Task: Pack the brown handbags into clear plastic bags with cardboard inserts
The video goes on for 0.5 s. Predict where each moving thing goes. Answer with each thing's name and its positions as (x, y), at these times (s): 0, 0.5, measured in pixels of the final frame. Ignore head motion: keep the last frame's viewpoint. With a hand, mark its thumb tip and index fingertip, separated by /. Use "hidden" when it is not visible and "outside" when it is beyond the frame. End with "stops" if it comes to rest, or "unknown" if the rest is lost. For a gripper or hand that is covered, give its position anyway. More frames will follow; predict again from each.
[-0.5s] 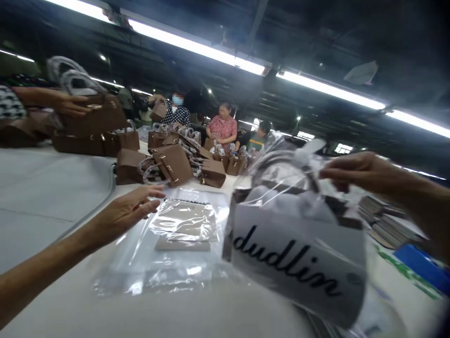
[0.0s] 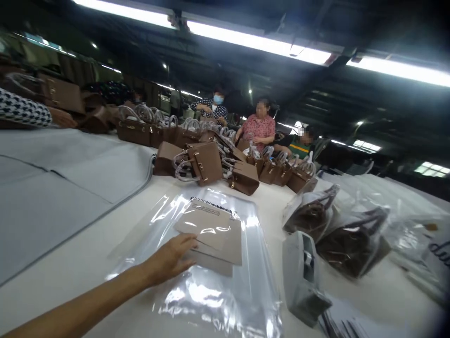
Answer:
brown handbag with white wrap and logo card: (419, 307) (405, 273)
clear plastic bag: (422, 286) (409, 261)

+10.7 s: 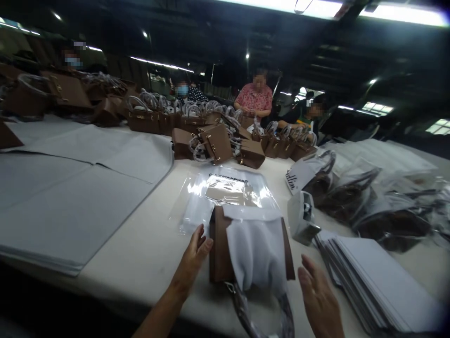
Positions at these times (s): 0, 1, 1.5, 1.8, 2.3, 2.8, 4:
brown handbag: (251, 250) hidden hidden (243, 248) (233, 247) (237, 249) (239, 247)
white foam wrap sheet: (255, 248) hidden hidden (246, 248) (239, 245) (241, 232) (248, 234)
white cardboard insert: (387, 280) (387, 280) (384, 271) (359, 265) (288, 248) (247, 269) (263, 282)
right hand: (299, 272)/(297, 260) (359, 258)/(373, 256) (398, 255)/(418, 254) unknown

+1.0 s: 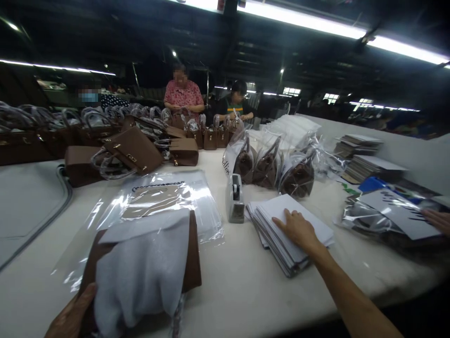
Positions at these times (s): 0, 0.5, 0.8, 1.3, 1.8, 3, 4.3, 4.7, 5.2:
brown handbag: hidden hidden (137, 277) (113, 287) (155, 273) (162, 268) (176, 260) (180, 255) (180, 255)
white foam wrap sheet: hidden hidden (142, 275) (111, 284) (150, 253) (148, 254) hidden hidden hidden
white cardboard insert: (290, 225) (290, 222) (263, 230) (162, 260) (139, 306) (141, 321) (147, 261) (161, 260) (172, 237)
right hand: (274, 220)/(285, 212) (295, 205)/(307, 198) unknown

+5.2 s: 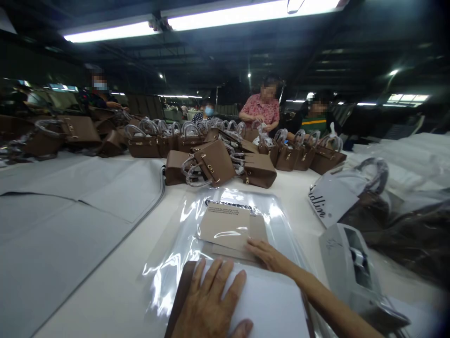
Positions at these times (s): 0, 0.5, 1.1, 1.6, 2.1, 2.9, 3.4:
white cardboard insert: (257, 305) (263, 303) (263, 305) (266, 321) (248, 334) stops
left hand: (244, 317)/(243, 278) (252, 327)/(243, 277) (250, 323)/(244, 278) (243, 306)/(245, 278) (213, 225)/(212, 232) (219, 242)/(213, 242) (207, 232)/(204, 226)
right hand: (253, 271)/(246, 251) (247, 240)/(247, 243) (258, 270)/(250, 262) (263, 222)/(267, 230) (254, 235)/(258, 244) (245, 238)/(255, 244) (262, 250)/(269, 250)

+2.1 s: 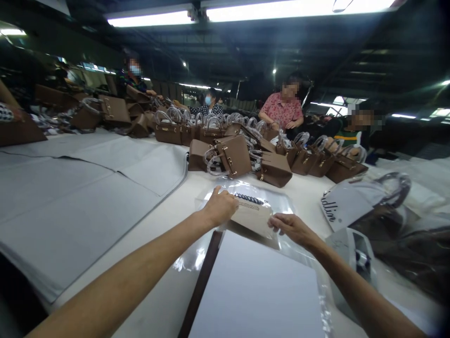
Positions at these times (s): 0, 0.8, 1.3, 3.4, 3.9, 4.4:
brown handbag: (250, 291) (250, 291) (250, 291) hidden (248, 301) (248, 301)
white foam wrap sheet: hidden hidden hidden hidden (274, 336) (278, 305)
white cardboard insert: (257, 291) (257, 291) (257, 291) hidden outside outside
left hand: (237, 206)/(235, 212) (241, 221)/(234, 220) (228, 213)/(225, 209) unknown
right hand: (271, 220)/(272, 229) (263, 222)/(271, 228) (275, 235)/(280, 236) unknown

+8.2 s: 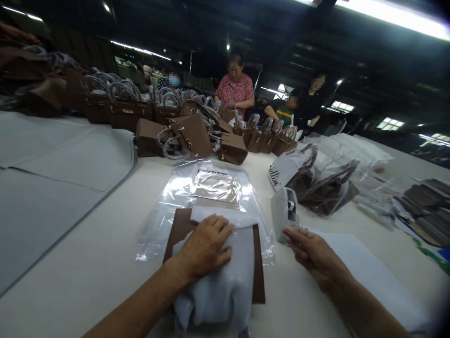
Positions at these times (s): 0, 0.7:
right hand: (283, 233)/(285, 240) (235, 233)/(239, 234)

